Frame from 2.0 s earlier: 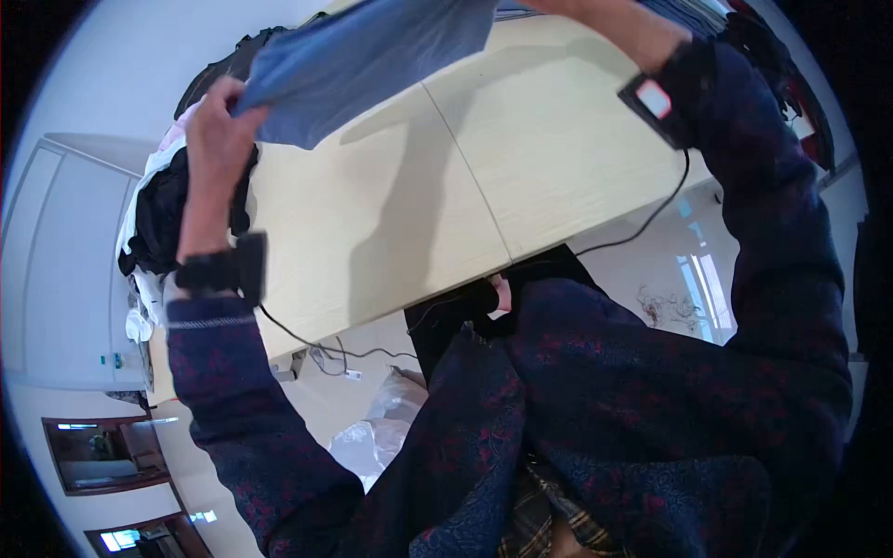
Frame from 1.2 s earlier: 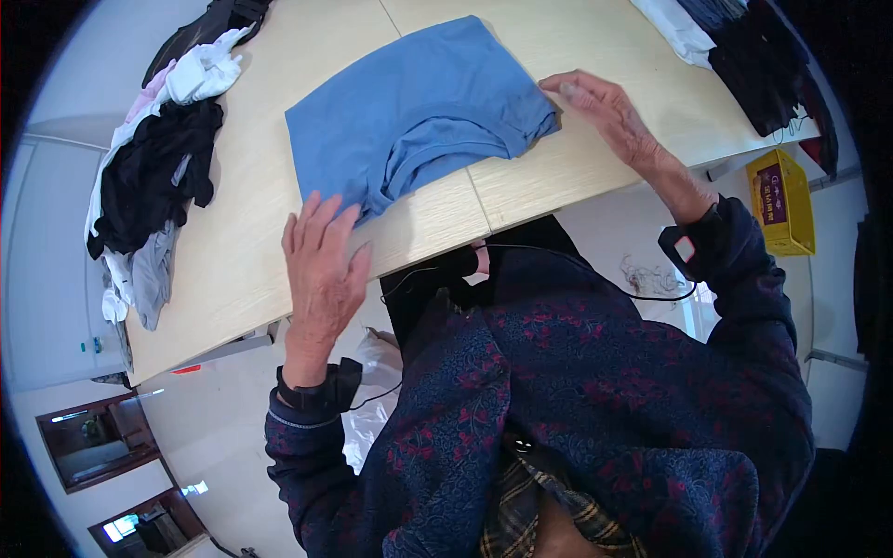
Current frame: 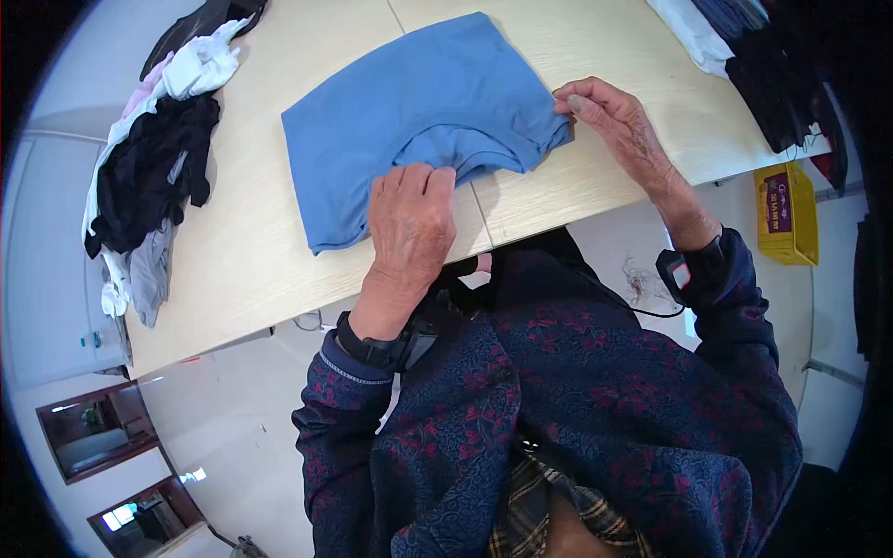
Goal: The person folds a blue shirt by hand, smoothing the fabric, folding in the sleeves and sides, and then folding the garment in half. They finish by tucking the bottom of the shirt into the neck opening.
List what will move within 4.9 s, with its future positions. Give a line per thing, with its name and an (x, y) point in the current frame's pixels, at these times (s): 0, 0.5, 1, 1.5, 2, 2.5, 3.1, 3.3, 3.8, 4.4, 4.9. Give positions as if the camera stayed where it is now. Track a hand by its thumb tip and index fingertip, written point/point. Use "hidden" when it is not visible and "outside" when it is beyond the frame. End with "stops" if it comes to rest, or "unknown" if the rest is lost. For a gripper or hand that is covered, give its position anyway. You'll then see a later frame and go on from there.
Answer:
blue shirt: (416, 114) (417, 120) (424, 115) (406, 115) (394, 125) (393, 119) (408, 113) (408, 113) (408, 113) (408, 113) (432, 106)
left hand: (437, 191)/(445, 181) (456, 196)/(453, 183) (505, 210)/(503, 162) (456, 230)/(445, 187) (328, 259)/(316, 236) (321, 256)/(315, 244) (338, 190)/(319, 164) (367, 116)/(344, 77) unknown
right hand: (572, 100)/(557, 96) (571, 103)/(556, 98) (570, 106)/(558, 102) (544, 136)/(539, 122) (438, 226)/(400, 188) (434, 230)/(411, 178) (418, 136)/(417, 88) (376, 83)/(383, 47) (386, 83)/(392, 41) (473, 5)/outside (460, 36)/(477, 27)

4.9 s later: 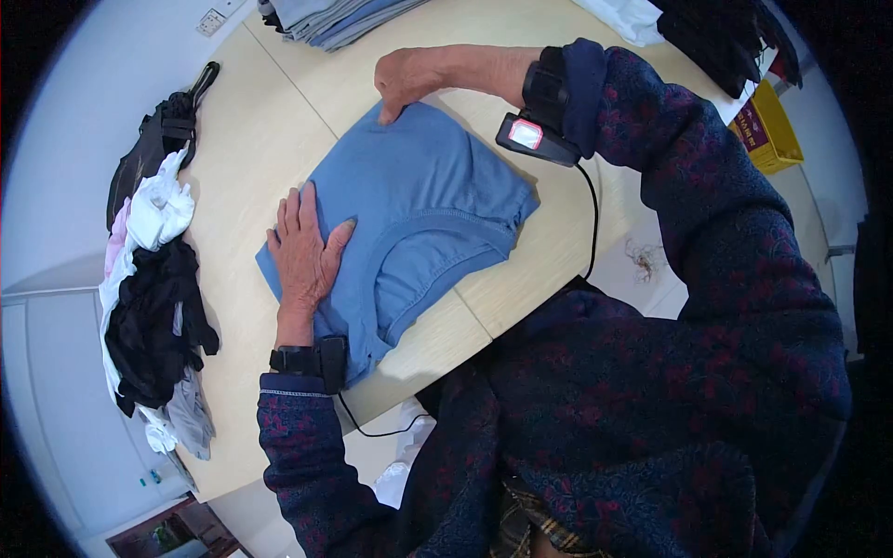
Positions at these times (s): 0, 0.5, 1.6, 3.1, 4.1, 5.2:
blue shirt: (388, 216) (391, 220) (434, 184) (446, 181) (444, 189) (433, 174)
right hand: (387, 125)/(400, 105) (389, 116)/(384, 95) (468, 106)/(452, 90) (480, 175)/(463, 162) (476, 188)/(467, 184) (477, 196)/(472, 194)

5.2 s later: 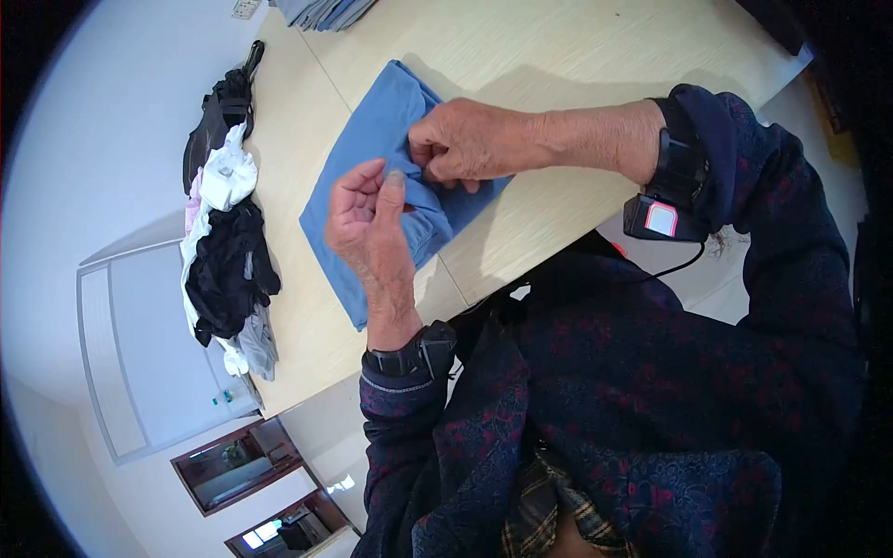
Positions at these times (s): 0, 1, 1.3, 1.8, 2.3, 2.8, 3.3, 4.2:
blue shirt: (388, 160) (392, 179) (394, 181) (394, 182) (399, 181) (378, 153) (378, 171) (376, 176)
left hand: (391, 168)/(380, 159) (428, 94)/(405, 124) (416, 100)/(403, 120) (414, 94)/(402, 114) (427, 92)/(421, 116) (444, 172)/(426, 176) (476, 184)/(461, 176) (440, 205)/(410, 187)
right hand: (437, 174)/(438, 171) (443, 181)/(441, 179) (445, 177)/(442, 175) (444, 188)/(444, 190) (451, 191)/(456, 196) (430, 85)/(442, 90) (446, 107)/(450, 105) (446, 154)/(436, 147)

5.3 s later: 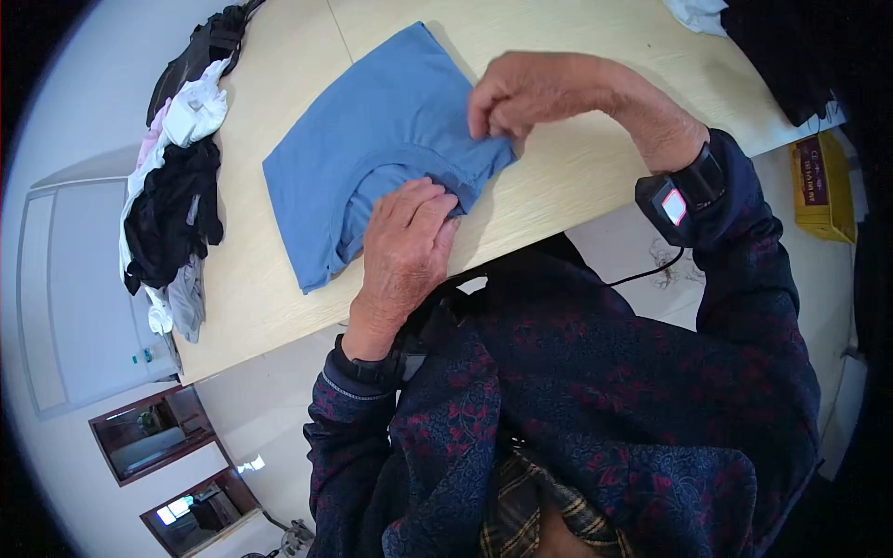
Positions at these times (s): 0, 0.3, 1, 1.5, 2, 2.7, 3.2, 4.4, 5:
blue shirt: (374, 146) (370, 142) (370, 142) (370, 142) (370, 142) (355, 154) (350, 209) (385, 175) (387, 180)
left hand: (450, 223)/(450, 200) (437, 184)/(421, 162) (514, 230)/(486, 148) (496, 235)/(486, 174) (326, 241)/(295, 207) (371, 237)/(319, 195) (305, 192)/(287, 165) (336, 204)/(322, 163) (301, 202)/(297, 212)
right hand: (500, 118)/(487, 126) (465, 65)/(460, 73) (476, 44)/(460, 39) (468, 49)/(465, 47) (451, 53)/(444, 33) (413, 154)/(391, 108) (381, 250)/(374, 208) (449, 177)/(436, 130) (372, 148)/(357, 102)

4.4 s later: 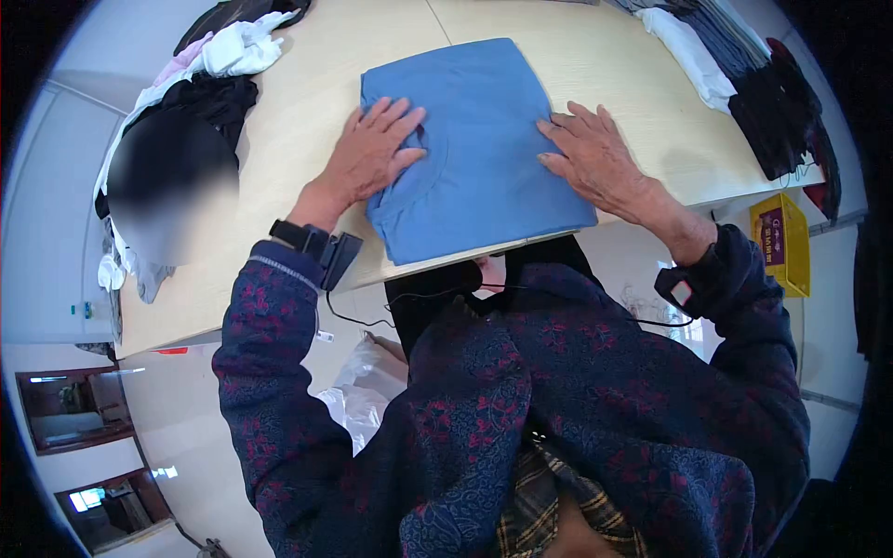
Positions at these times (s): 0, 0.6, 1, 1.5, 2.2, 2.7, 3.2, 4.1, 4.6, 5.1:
blue shirt: (474, 146) (469, 153) (467, 156) (469, 153) (471, 153) (469, 154) (470, 155) (467, 164) (471, 159) (473, 148)
left hand: (418, 158)/(416, 115) (380, 144)/(362, 157) (380, 147)/(367, 157) (378, 125)/(360, 139) (373, 121)/(367, 128) (376, 122)/(366, 128) (370, 117)/(366, 113) (379, 180)/(363, 196) (381, 187)/(363, 189) (471, 205)/(454, 140)
right hand: (549, 157)/(545, 119) (481, 115)/(475, 75) unknown

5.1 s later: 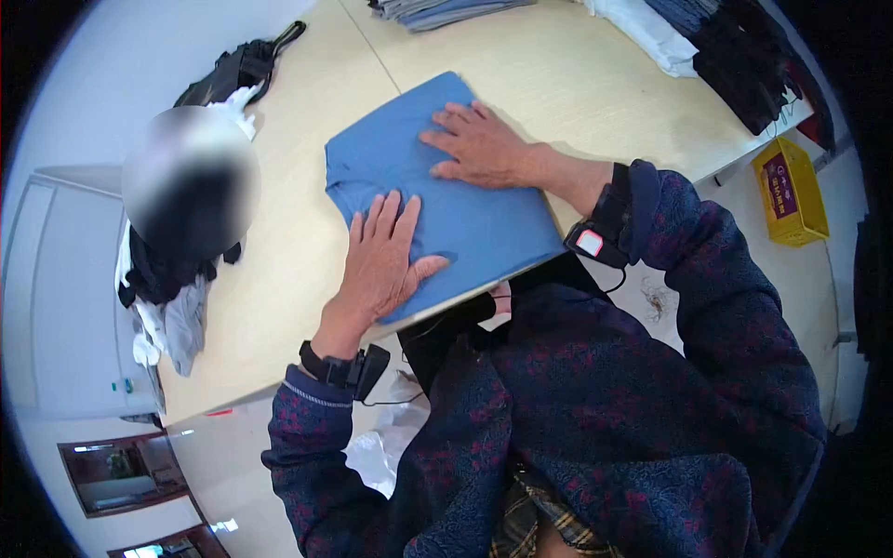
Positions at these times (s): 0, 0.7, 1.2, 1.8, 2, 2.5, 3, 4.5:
blue shirt: (440, 202) (440, 202) (440, 202) (440, 202) (440, 202) (440, 202) (440, 202) (455, 258)
left hand: (440, 257)/(412, 198) (489, 193)/(455, 133) (535, 217)/(516, 141) (547, 325)/(566, 229) (547, 340)/(569, 262) (438, 340)/(417, 270) (426, 323)/(404, 264) (397, 352)/(410, 320)
right hand: (440, 170)/(428, 133) (445, 93)/(433, 75) (423, 132)/(405, 108) (424, 129)/(404, 107) (423, 130)/(404, 108) (467, 154)/(436, 119) (524, 200)/(497, 164) (530, 260)/(503, 237)

